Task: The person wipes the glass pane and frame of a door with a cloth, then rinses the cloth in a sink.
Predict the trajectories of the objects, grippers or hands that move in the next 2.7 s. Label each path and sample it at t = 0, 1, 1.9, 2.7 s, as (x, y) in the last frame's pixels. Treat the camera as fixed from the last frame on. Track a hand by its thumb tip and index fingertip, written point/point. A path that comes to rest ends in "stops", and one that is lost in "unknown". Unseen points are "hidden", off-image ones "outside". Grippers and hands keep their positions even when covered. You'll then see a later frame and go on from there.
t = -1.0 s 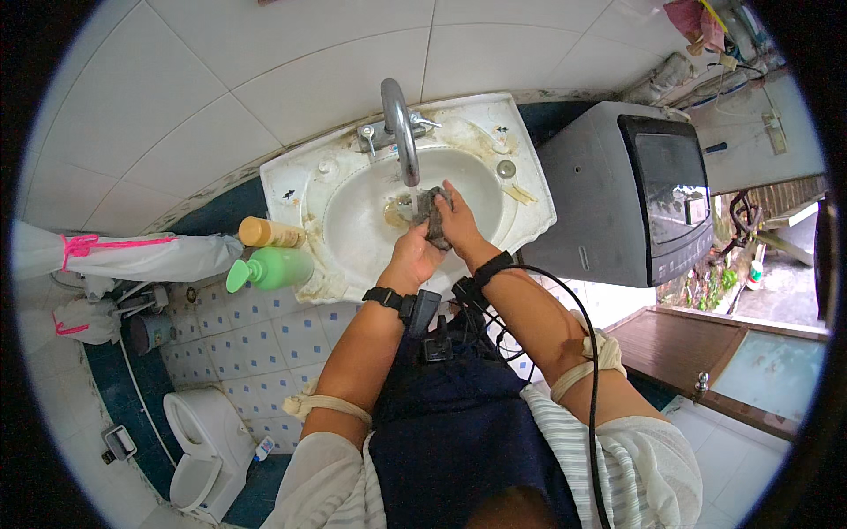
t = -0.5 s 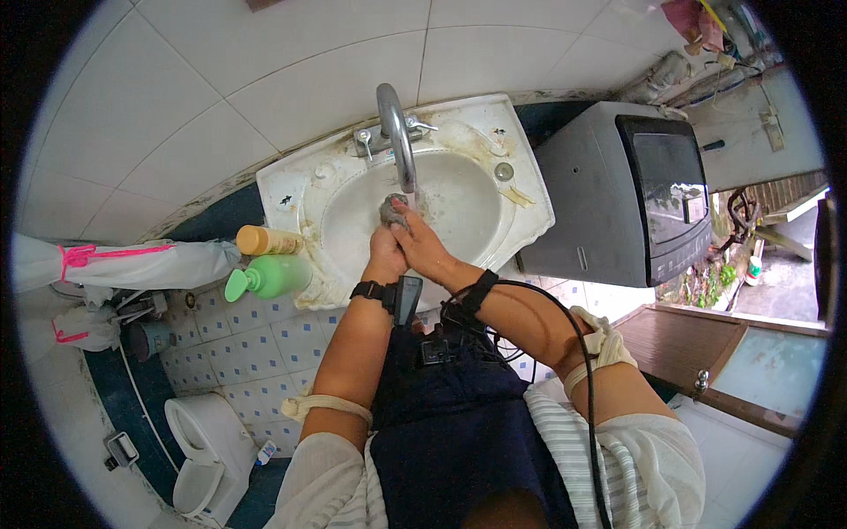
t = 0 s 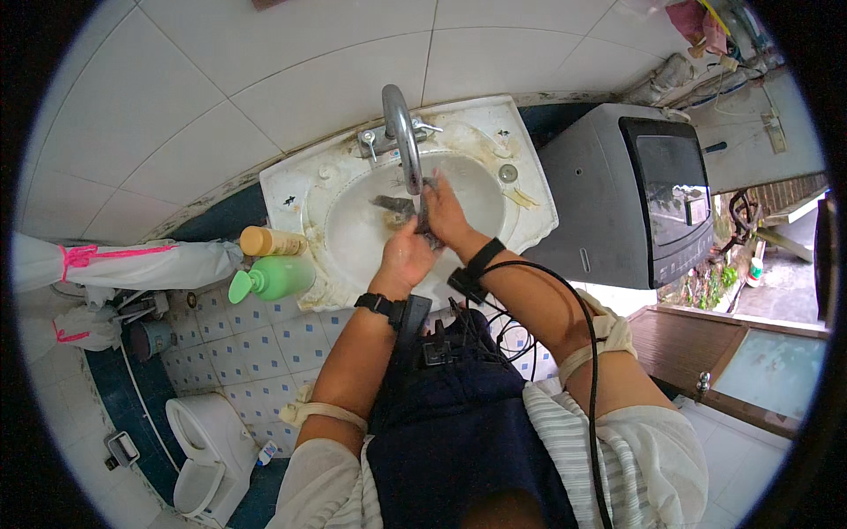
left hand: (411, 211)/(428, 205) (397, 211)/(414, 213) (402, 205)/(421, 200) (392, 194)/(414, 206)
right hand: (418, 194)/(425, 174) (419, 183)/(415, 175) (409, 210)/(412, 187) (412, 192)/(413, 185)

